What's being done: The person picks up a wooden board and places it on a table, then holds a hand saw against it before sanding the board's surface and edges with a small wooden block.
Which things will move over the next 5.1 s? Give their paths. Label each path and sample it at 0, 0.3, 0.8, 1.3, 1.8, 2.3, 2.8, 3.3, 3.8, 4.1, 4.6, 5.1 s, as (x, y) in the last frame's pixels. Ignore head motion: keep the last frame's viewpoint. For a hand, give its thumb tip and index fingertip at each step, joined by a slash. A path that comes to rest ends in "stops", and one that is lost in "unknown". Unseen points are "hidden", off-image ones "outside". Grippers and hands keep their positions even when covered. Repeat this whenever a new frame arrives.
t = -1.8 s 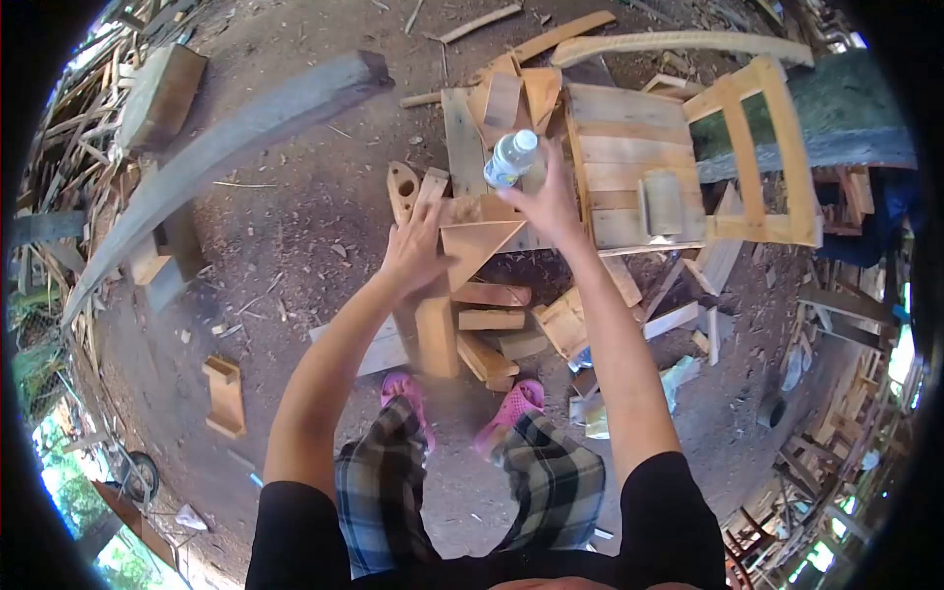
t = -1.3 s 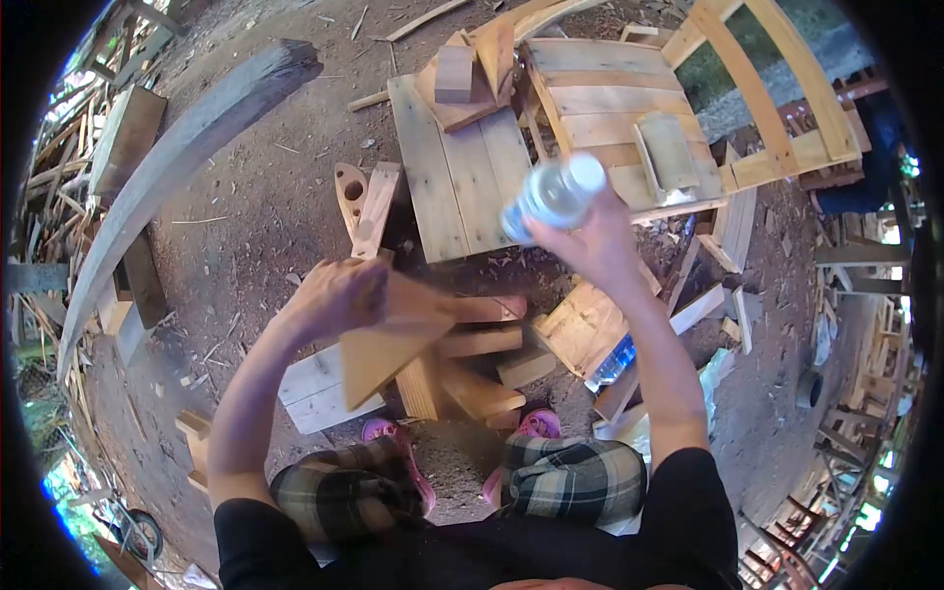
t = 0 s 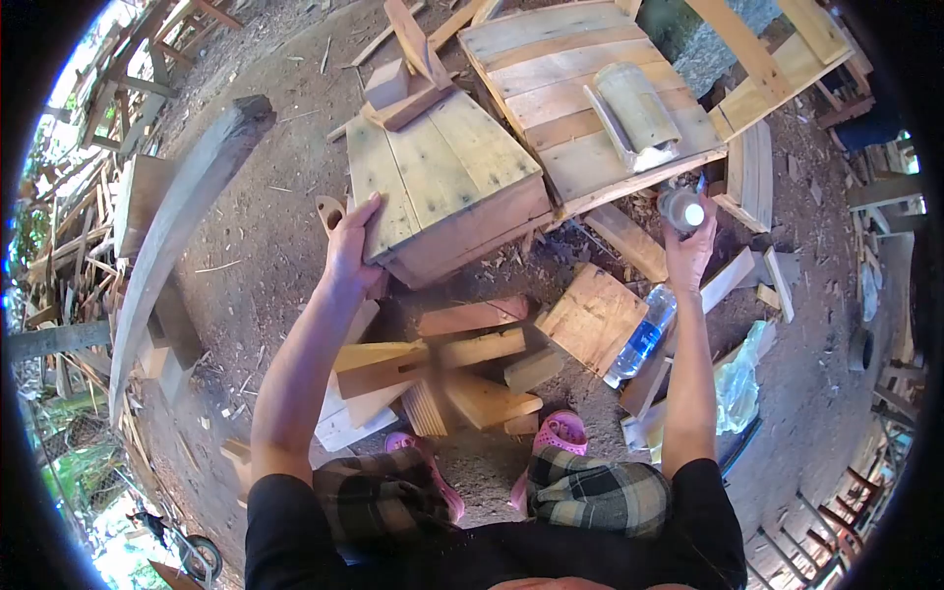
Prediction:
wooden plank board with two end supports: (440, 180) (429, 193) (412, 225) (397, 299) (651, 503) hidden hidden hidden hidden hidden hidden hidden
clear plastic bottle with white cap: (681, 208) (659, 217) (651, 223) stops
angled wooden assembly with upright fin: (416, 77) (403, 91) (422, 107) (429, 134) (429, 134) (429, 134) (429, 134) hidden hidden hidden hidden hidden
small pale rectangular wood block: (388, 84) (370, 108) (361, 129) (376, 131) (376, 131) (376, 131) (376, 131) hidden hidden hidden hidden hidden
left hand: (374, 197)/(389, 193) (336, 204)/(364, 200) (313, 222)/(348, 228) (279, 343)/(319, 322) unknown
right hand: (668, 220)/(703, 195) (651, 235)/(676, 197) (648, 263)/(661, 220) (556, 248)/(513, 271) (608, 487)/(546, 514) unknown

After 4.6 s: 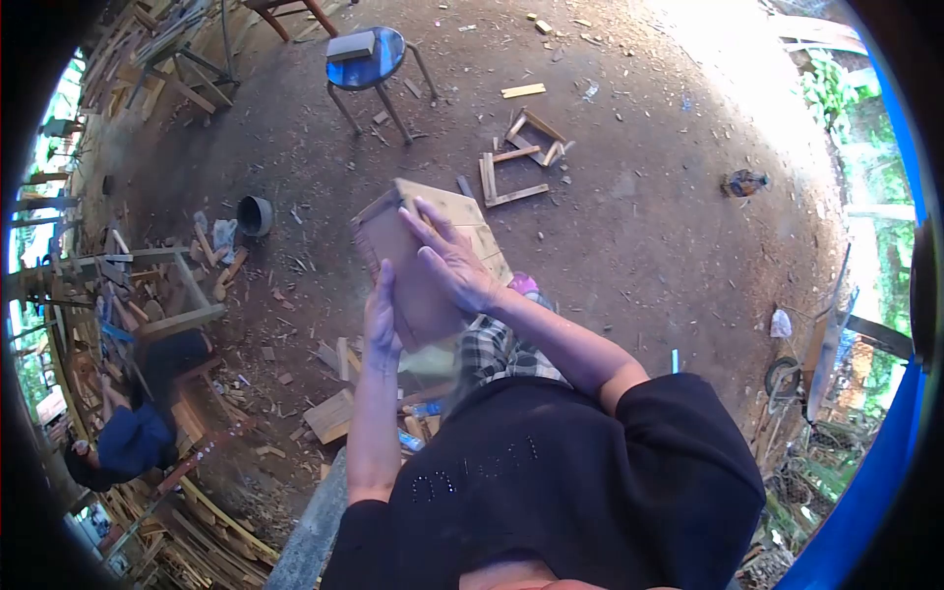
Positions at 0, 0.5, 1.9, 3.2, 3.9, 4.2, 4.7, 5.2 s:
wooden plank board with two end supports: (428, 263) (378, 266) (390, 209) (243, 103) (199, 53) (183, 33) (201, 13) (191, 2)
left hand: (385, 263)/(410, 249) (288, 319)/(307, 297) (318, 296)/(341, 282) (178, 131)/(202, 134) (162, 71)/(168, 65) (143, 44)/(153, 41) (168, 39)/(176, 33) (156, 30)/(165, 24)
right hand: (420, 253)/(408, 216) (466, 195)/(455, 219) (436, 112)/(439, 122) (308, 58)/(309, 75) (238, 26)/(235, 39) (230, 11)/(222, 27) outside outside

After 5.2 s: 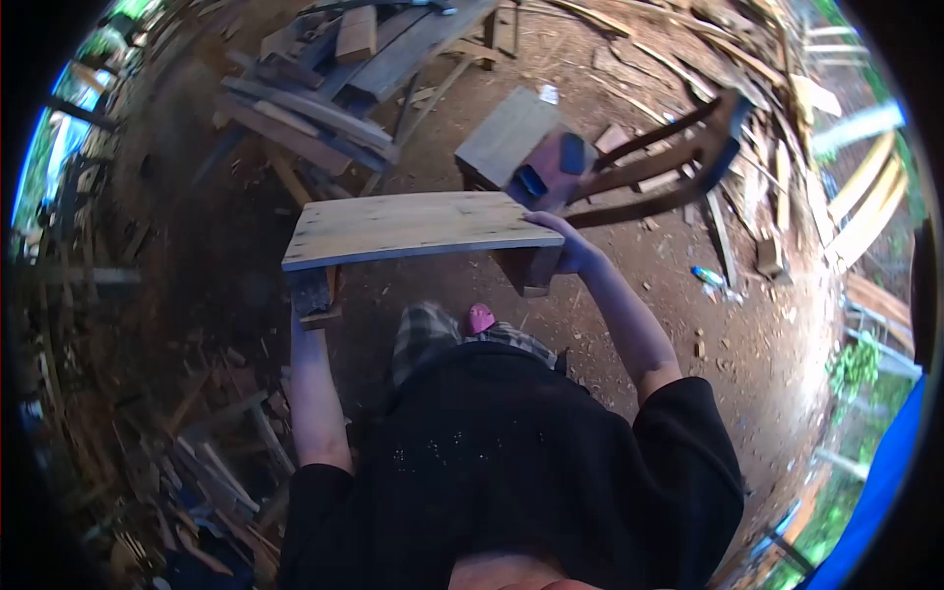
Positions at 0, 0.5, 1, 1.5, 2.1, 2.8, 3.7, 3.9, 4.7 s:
wooden plank board with two end supports: (420, 233) (376, 148) (348, 123) (323, 83) (326, 86) (320, 77) (317, 72) (319, 71) (311, 86)
hand saw with dark blade: hidden (375, 6) (375, 6) (375, 6) (375, 6) (375, 6) (369, 9) (370, 19) (340, 12)
left hand: (305, 237)/(330, 226) (264, 160)/(294, 149) (238, 144)/(267, 135) (242, 111)/(258, 117) (254, 107)/(259, 118) (253, 101)/(257, 115) (315, 10)/(300, 17) (311, 8)/(301, 19) (302, 17)/(301, 30)
right hand: (527, 214)/(508, 235) (459, 91)/(455, 105) (391, 52)/(390, 53) (339, 11)/(340, 19) (327, 11)/(325, 15) (338, 8)/(337, 11) outside (430, 2)/outside outside

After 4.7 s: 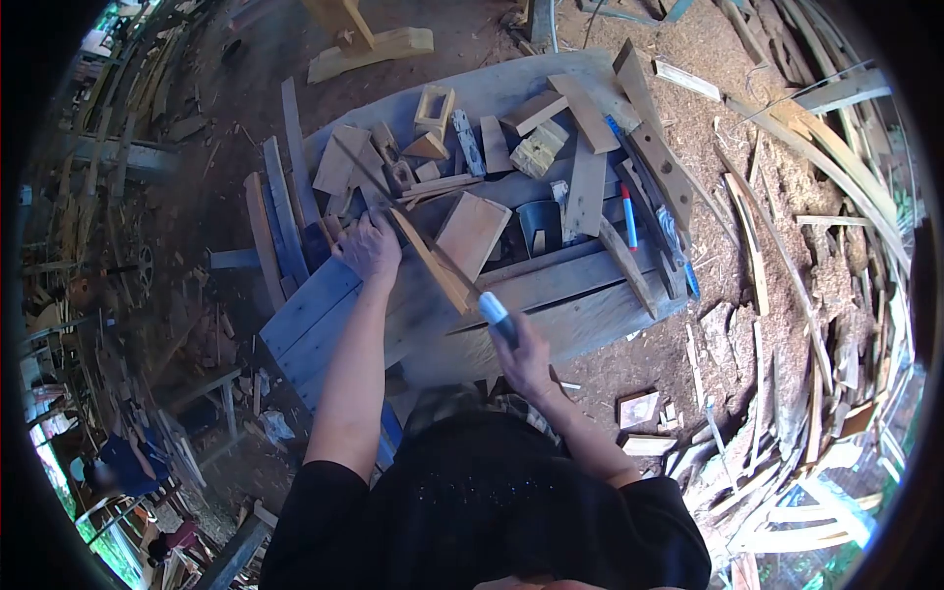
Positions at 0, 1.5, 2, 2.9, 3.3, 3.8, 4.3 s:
hand saw with dark blade: (435, 251) (555, 176) stops
small wooden sanding block: hidden hidden hidden hidden hidden (486, 253) (474, 284)
left hand: (375, 208)/(371, 215) (379, 203)/(374, 217) (445, 223)/(424, 199) (507, 239)/(512, 243) (511, 230)/(510, 229) (469, 238)/(475, 219) (433, 257)/(459, 228)
right hand: (492, 333)/(505, 318) (548, 260)/(571, 247) (507, 243)/(515, 255) (558, 113)/(545, 97) (608, 113)/(617, 105) (519, 258)/(501, 253) (468, 294)/(476, 237)

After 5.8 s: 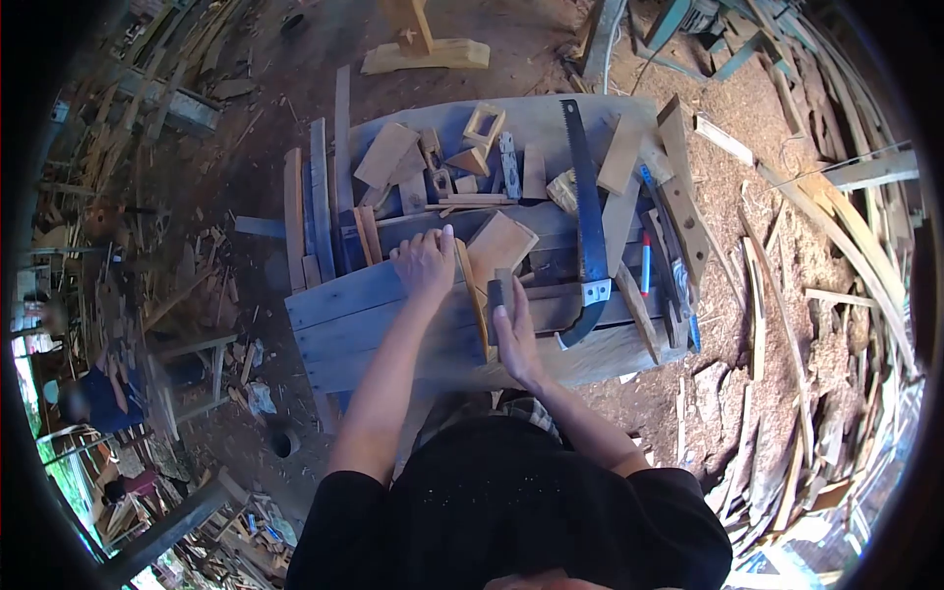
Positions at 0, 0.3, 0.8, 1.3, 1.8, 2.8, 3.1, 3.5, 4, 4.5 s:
wooden plank board with two end supports: (383, 324) (382, 324) (381, 323) (381, 323) (387, 327) (424, 312) (411, 316) (406, 320) (407, 362) (394, 320)
small wooden sanding block: (501, 299) (457, 234) (456, 215) (461, 225) (492, 265) (489, 284) (491, 283) (396, 192) (462, 261) (509, 311)
left hand: (447, 229)/(438, 243) (439, 231)/(436, 250) (442, 228)/(438, 246) (439, 232)/(437, 240) (286, 259)/(279, 260) (320, 259)/(303, 256) (311, 263)/(297, 253) (291, 273)/(303, 270) (378, 277)/(371, 261) (458, 250)/(448, 239)
right hand: (498, 310)/(518, 277) (461, 248)/(476, 214) (454, 227)/(467, 199) (459, 231)/(471, 203) (489, 265)/(503, 239) (485, 277)/(497, 258) (491, 280)/(493, 263) (396, 215)/(404, 172) (236, 259)/(229, 214) (505, 315)/(521, 286)

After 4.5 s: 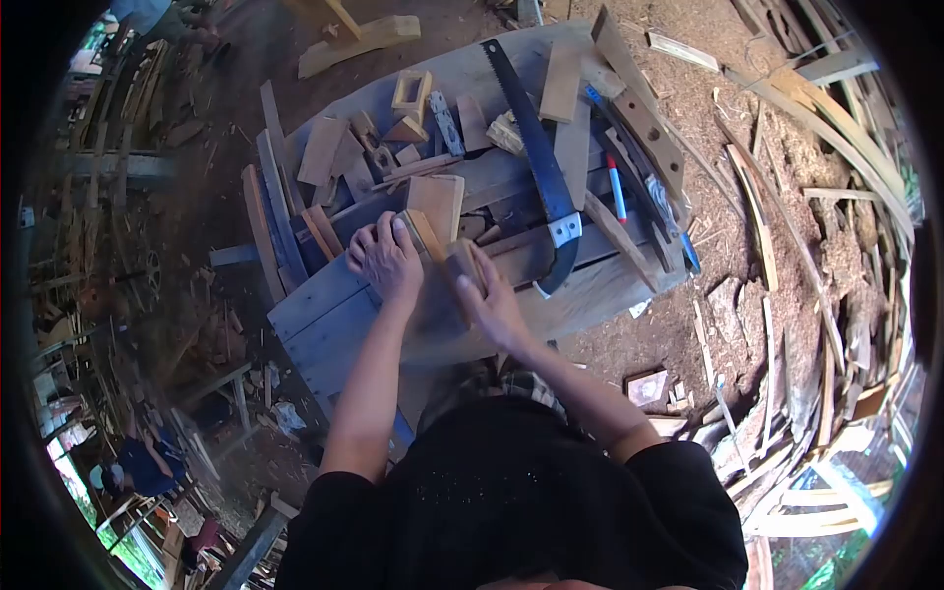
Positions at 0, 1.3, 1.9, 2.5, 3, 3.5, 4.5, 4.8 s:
small wooden sanding block: (466, 271) (421, 233) (408, 202) (408, 210) (400, 185) (419, 231) (405, 187) (417, 214)
right hand: (461, 278)/(475, 242) (420, 248)/(425, 209) (404, 202)/(413, 174) (409, 223)/(416, 189) (400, 192)/(408, 161) (421, 240)/(427, 205) (400, 194)/(408, 163) (415, 227)/(423, 187)

